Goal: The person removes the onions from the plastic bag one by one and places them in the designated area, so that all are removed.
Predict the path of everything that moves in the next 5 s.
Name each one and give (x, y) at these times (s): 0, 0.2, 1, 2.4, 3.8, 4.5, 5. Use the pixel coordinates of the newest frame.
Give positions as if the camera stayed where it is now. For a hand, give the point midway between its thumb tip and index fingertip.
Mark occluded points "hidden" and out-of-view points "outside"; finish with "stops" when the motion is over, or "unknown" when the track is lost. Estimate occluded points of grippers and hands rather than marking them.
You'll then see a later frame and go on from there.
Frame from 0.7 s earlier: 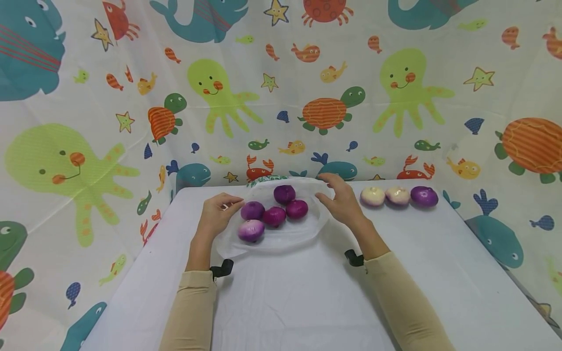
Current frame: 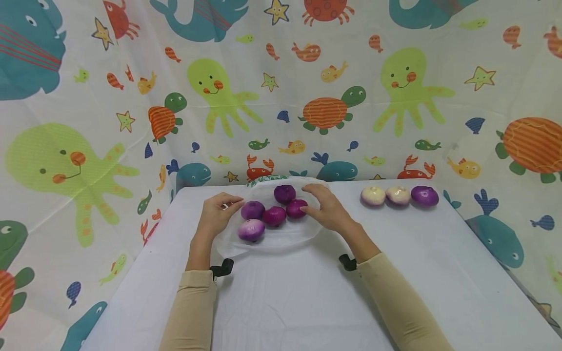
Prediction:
right hand: (297, 199) (295, 203) (290, 215) (290, 221) (289, 216) (288, 215) (292, 206)

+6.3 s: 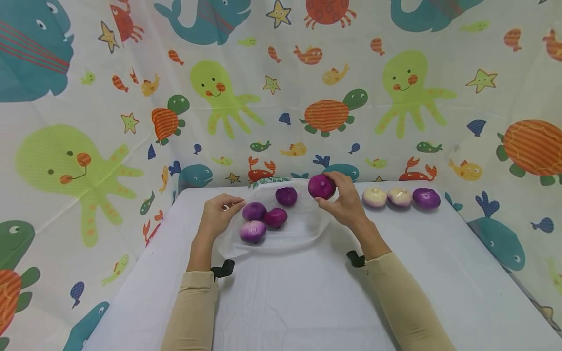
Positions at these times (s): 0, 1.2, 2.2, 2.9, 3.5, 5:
magenta peeled onion: (321, 187) (340, 176) (344, 180) (345, 186) (346, 192) (345, 201)
right hand: (315, 188) (333, 175) (338, 178) (340, 184) (339, 190) (340, 201)

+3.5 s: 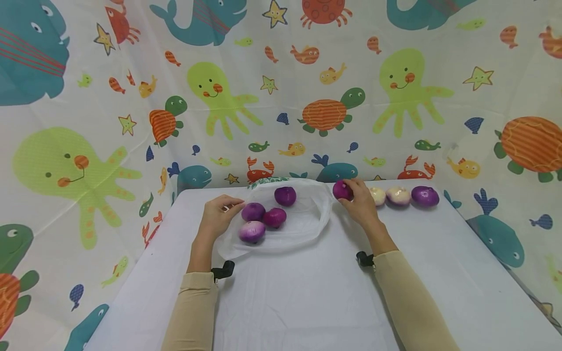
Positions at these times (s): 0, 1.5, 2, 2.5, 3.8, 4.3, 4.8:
right hand: (338, 189) (339, 200) (341, 200) (343, 199) (286, 202) (279, 201) (277, 198)

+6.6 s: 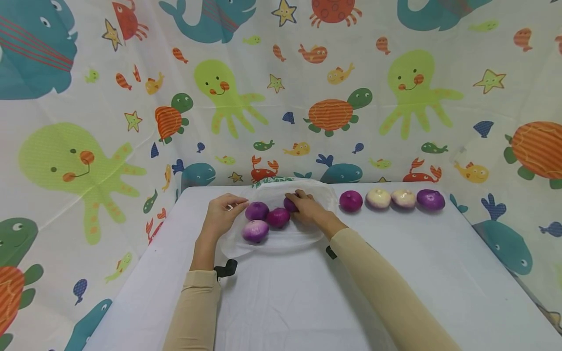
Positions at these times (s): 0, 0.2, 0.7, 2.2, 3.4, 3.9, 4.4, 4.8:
dark purple peeled onion: (292, 203) (293, 203) (295, 205) (305, 204) (318, 199) (326, 197) (335, 195) (347, 193)
right hand: (283, 204) (283, 204) (285, 206) (293, 206) (308, 202) (315, 199) (325, 196) (337, 193)

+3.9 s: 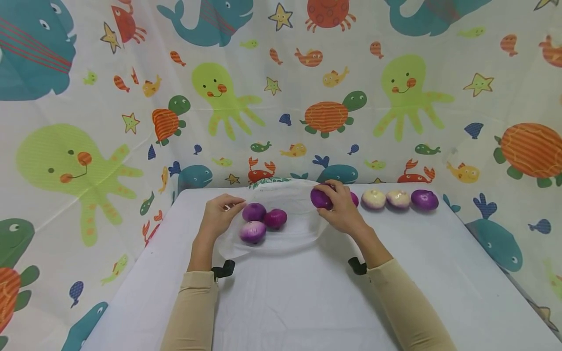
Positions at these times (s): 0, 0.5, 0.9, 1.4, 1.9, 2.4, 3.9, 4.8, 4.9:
dark purple peeled onion: (322, 197) (331, 195) (343, 193) (354, 192) (373, 187) (389, 188) (422, 197) (433, 206) (433, 205)
right hand: (311, 199) (322, 196) (334, 194) (346, 190) (364, 185) (381, 186) (417, 195) (430, 203) (430, 204)

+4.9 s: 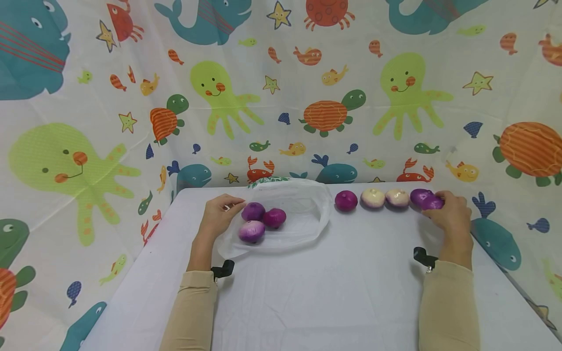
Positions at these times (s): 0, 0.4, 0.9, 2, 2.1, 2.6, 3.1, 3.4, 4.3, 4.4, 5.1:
dark purple peeled onion: (432, 205) (434, 209) (434, 212) (434, 215) stops
right hand: (429, 203) (432, 206) (431, 209) (430, 211) (430, 210) (433, 206) (411, 174) (381, 172) (340, 180) (338, 181) (322, 188)

